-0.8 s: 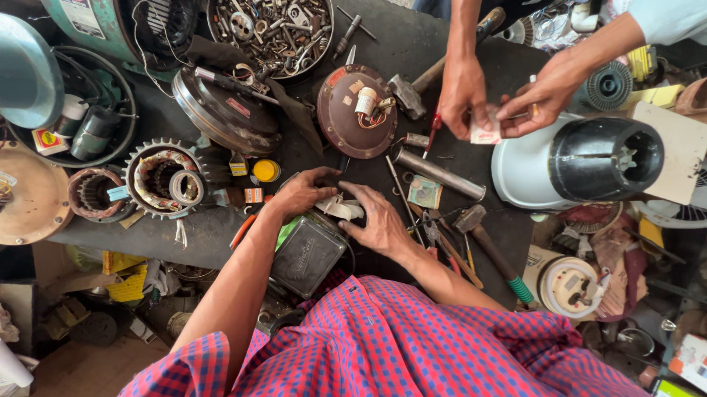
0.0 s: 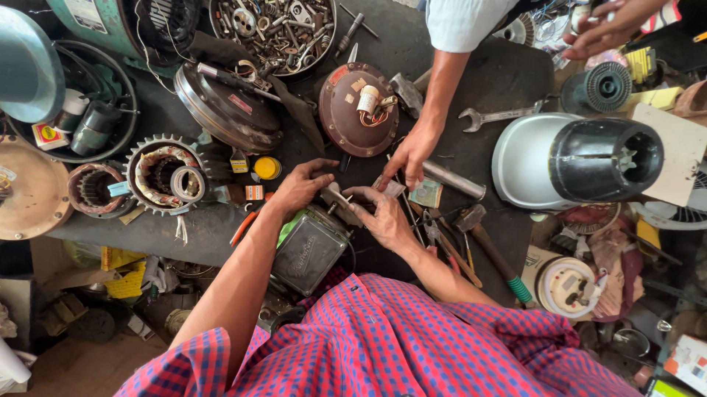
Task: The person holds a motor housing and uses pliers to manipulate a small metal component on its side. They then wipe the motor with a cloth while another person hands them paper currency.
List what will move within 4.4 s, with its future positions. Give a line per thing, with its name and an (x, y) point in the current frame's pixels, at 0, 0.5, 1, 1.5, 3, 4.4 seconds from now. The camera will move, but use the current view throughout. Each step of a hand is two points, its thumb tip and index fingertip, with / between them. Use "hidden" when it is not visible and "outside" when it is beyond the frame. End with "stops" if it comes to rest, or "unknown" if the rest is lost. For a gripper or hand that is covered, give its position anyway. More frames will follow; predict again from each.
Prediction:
red-handled pliers: (440, 243) (440, 243) (440, 243) (440, 243) hidden (429, 264)
left hand: (332, 178)/(337, 165) (329, 171)/(332, 158) (326, 168)/(328, 154) (329, 169)/(330, 157) (326, 196)/(332, 179) (327, 191)/(335, 177)
right hand: (350, 206)/(346, 193) (348, 222)/(347, 188) (353, 221)/(347, 193) (351, 222)/(346, 194) (358, 224)/(351, 200) (450, 286)/(434, 254)

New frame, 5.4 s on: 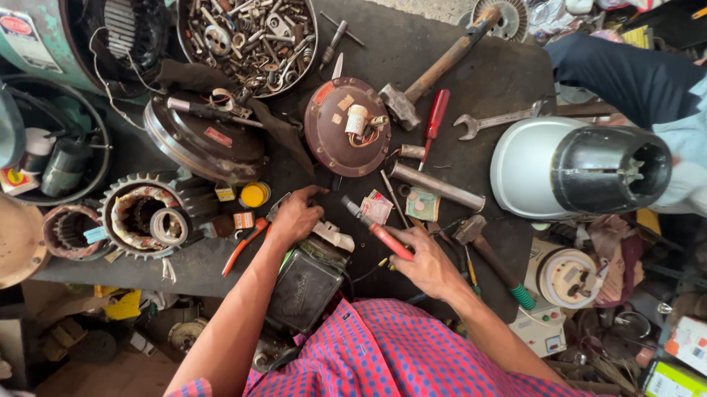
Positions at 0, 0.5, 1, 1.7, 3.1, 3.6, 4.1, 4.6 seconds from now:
red-handled pliers: (378, 230) (374, 249) (376, 250) (377, 249) (380, 250) (381, 248) (380, 242) (403, 225)
right hand: (392, 267)/(385, 235) (395, 275)/(387, 243) (396, 278)/(388, 244) (398, 280)/(390, 247) (402, 279)/(392, 246) (404, 280)/(395, 246) (402, 276)/(391, 242) (414, 261)/(413, 225)

